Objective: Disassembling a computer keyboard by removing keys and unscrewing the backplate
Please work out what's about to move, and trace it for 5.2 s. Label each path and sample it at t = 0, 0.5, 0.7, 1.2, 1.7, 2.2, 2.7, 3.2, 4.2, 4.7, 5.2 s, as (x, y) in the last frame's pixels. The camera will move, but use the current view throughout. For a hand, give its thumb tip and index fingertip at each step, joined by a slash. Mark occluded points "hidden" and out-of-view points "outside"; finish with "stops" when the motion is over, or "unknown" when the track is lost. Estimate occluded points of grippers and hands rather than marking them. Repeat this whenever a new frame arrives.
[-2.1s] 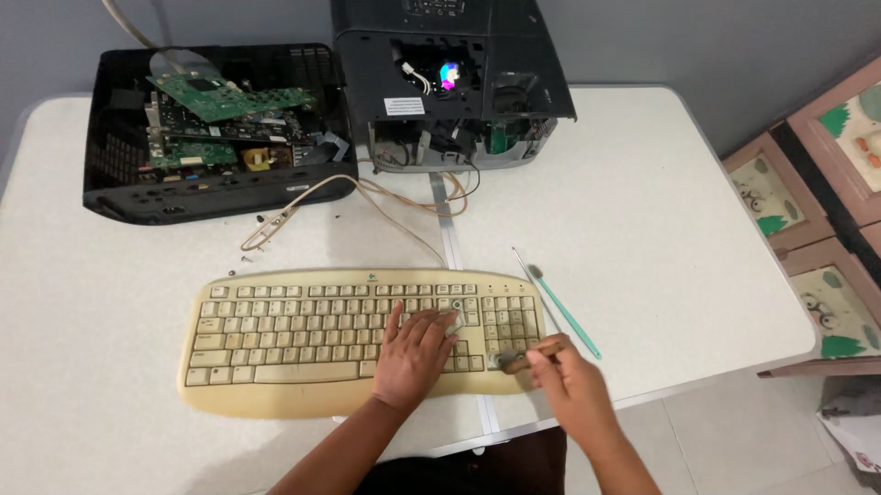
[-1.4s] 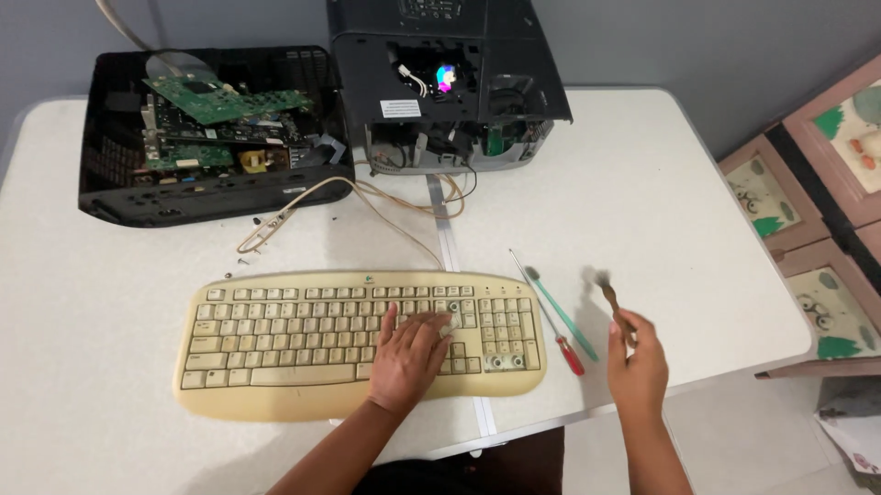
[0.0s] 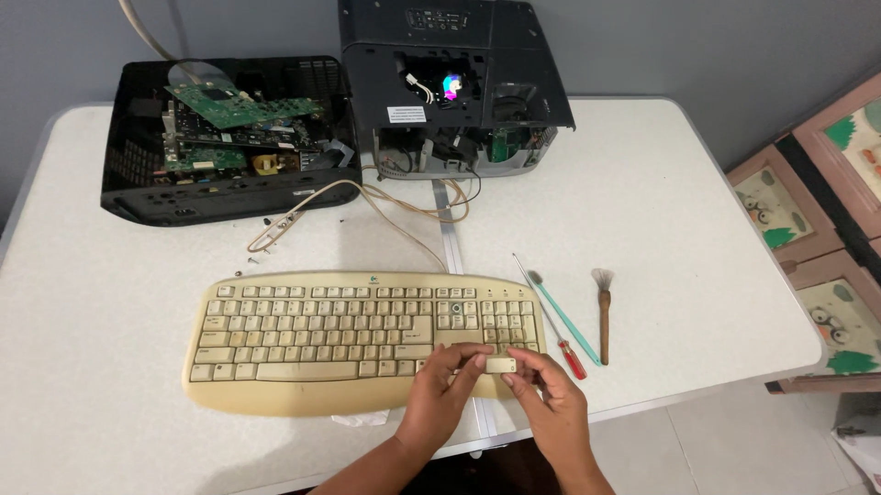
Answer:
wide beige keycap: (500, 364) (505, 360) (506, 359) (515, 362) (501, 367) (507, 366) (505, 368) (533, 349) (498, 365) stops
left hand: (483, 360)/(492, 355) (495, 375)/(493, 367) (498, 377)/(495, 371) (472, 359)/(480, 350) (486, 365)/(491, 356) (489, 372)/(491, 366) (488, 372)/(492, 366) (470, 364)/(487, 351) (474, 368)/(489, 362) (486, 372)/(493, 363) (489, 370)/(491, 363)
right hand: (508, 380)/(509, 350) (519, 369)/(514, 353) (506, 379)/(511, 357) (518, 375)/(511, 351) (511, 374)/(505, 361) (516, 378)/(513, 359) (513, 378)/(511, 360) (543, 364)/(539, 344) (505, 376)/(502, 359) stops

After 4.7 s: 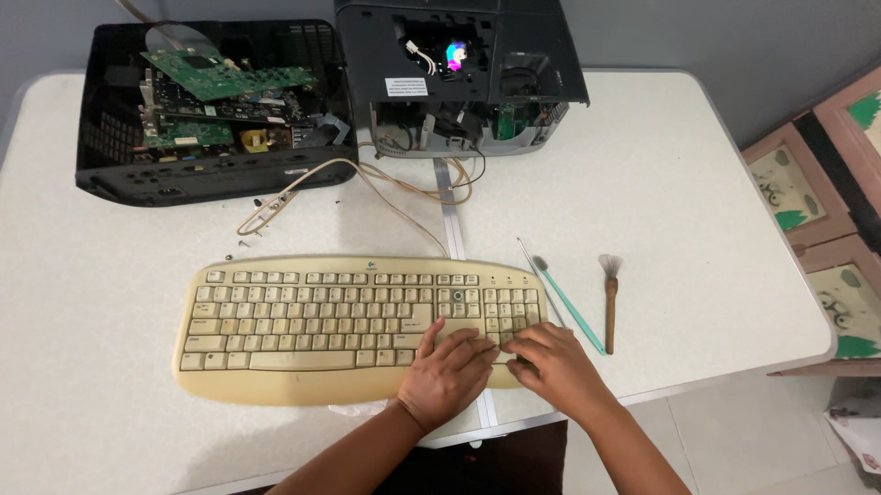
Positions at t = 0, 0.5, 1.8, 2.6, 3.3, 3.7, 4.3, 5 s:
right hand: (510, 365)/(505, 350) (512, 364)/(508, 350) (508, 374)/(507, 347) (507, 368)/(496, 360) (519, 378)/(513, 371) (508, 366)/(505, 357) stops

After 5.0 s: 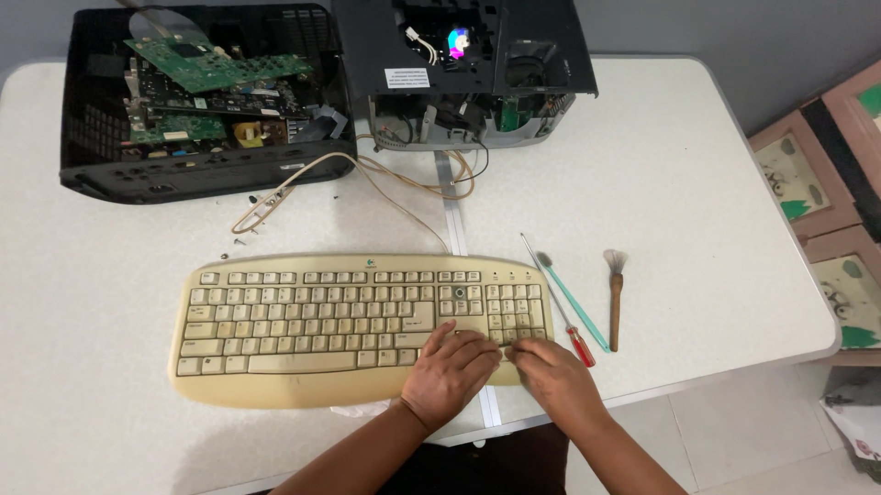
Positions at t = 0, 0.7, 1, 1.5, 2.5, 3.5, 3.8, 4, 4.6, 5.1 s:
red-handled screwdriver: (556, 300) (556, 300) (556, 300) (556, 300) (556, 300) (623, 393) (613, 389) (604, 387) (613, 378) (612, 360)
left hand: (497, 358)/(497, 360) (496, 359)/(500, 354) (497, 358)/(498, 354) (500, 366)/(504, 353) (504, 370)/(509, 355) (501, 363)/(513, 351) stops
right hand: (517, 364)/(509, 356) (529, 363)/(514, 362) (527, 361)/(514, 362) (524, 385)/(513, 353) (550, 403)/(520, 348) (653, 419)/(631, 390) (638, 412)/(617, 383) (636, 412)/(611, 381) (627, 394)/(613, 375) (655, 376)/(615, 356)

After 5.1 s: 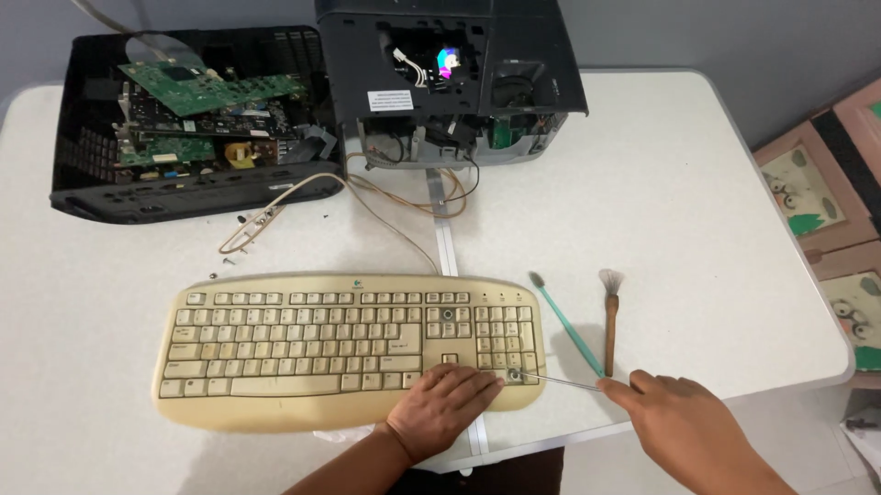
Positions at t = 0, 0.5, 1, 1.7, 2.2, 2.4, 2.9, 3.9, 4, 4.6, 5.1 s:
red-handled screwdriver: (602, 389) (595, 373) (596, 361) (564, 403) (583, 404) (587, 401) (590, 353) (545, 369) (538, 372) (501, 412) (563, 322)
left hand: (477, 398)/(501, 382) (475, 398)/(502, 382) (473, 400)/(500, 381) (482, 392)/(497, 362) (477, 396)/(494, 381) (476, 397)/(497, 376) (478, 397)/(499, 382) (474, 392)/(472, 358) (471, 394)/(470, 359) (472, 401)/(481, 385) (472, 400)/(483, 379)
right hand: (648, 406)/(607, 384) (601, 379)/(593, 379) (616, 367)/(618, 371) (593, 434)/(576, 399) (612, 417)/(581, 392) (603, 412)/(579, 393) (612, 388)/(597, 379) (551, 388)/(555, 343) (544, 407)/(545, 359) (500, 413)/(498, 371) (572, 362)/(567, 316)

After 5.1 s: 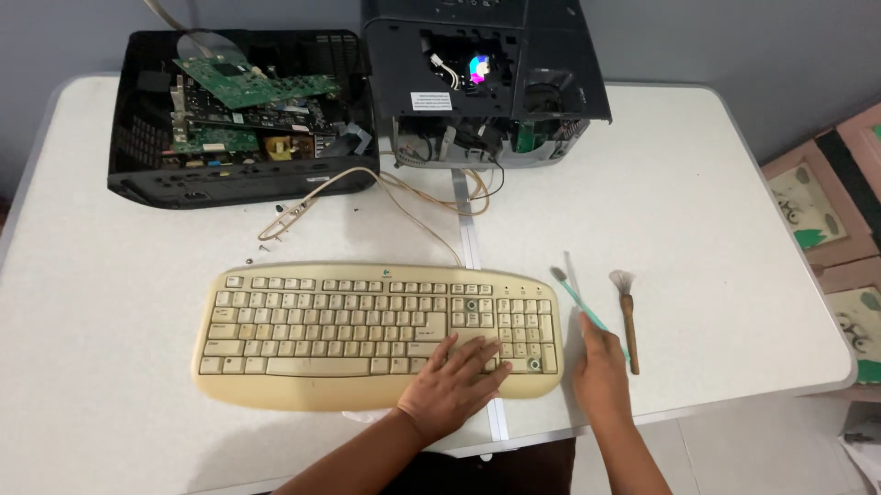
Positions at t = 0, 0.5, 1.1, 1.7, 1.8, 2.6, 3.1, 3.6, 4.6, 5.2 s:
red-handled screwdriver: (584, 316) (615, 372) (573, 362) (528, 352) (532, 328) (570, 302) (551, 310) (601, 307) (541, 370) (564, 400)
right hand: (589, 357)/(585, 313) (667, 391)/(616, 367) (555, 377)/(565, 374) (516, 376)/(543, 364) (530, 347)/(535, 353) (557, 314)/(565, 325) (543, 331)/(539, 326) (577, 318)/(583, 330) (522, 376)/(523, 356) (539, 389)/(526, 360)

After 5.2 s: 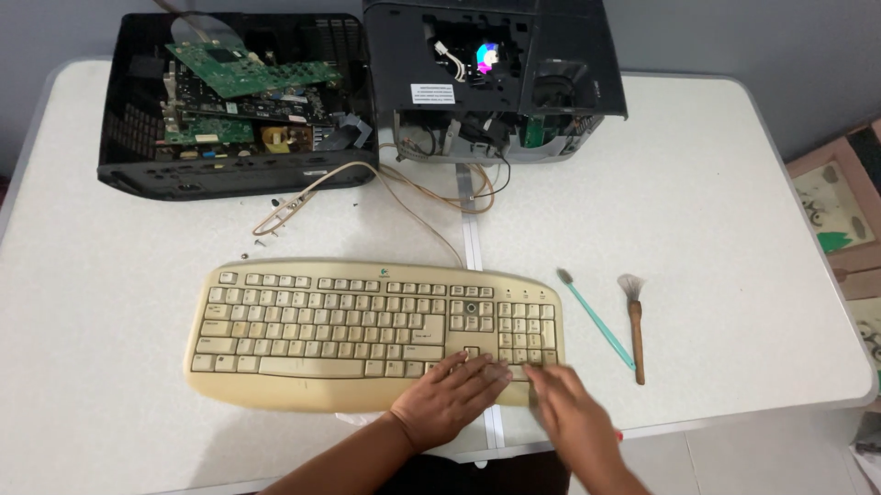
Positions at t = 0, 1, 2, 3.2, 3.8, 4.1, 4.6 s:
red-handled screwdriver: (564, 408) (627, 432) (607, 400) (591, 405) (592, 397) (593, 398) (605, 378)
right hand: (539, 394)/(527, 364) (583, 405)/(596, 424) (575, 391)/(597, 410) (570, 396)/(574, 424) (577, 392)/(585, 419) (582, 394)/(586, 419) (594, 378)/(596, 390)

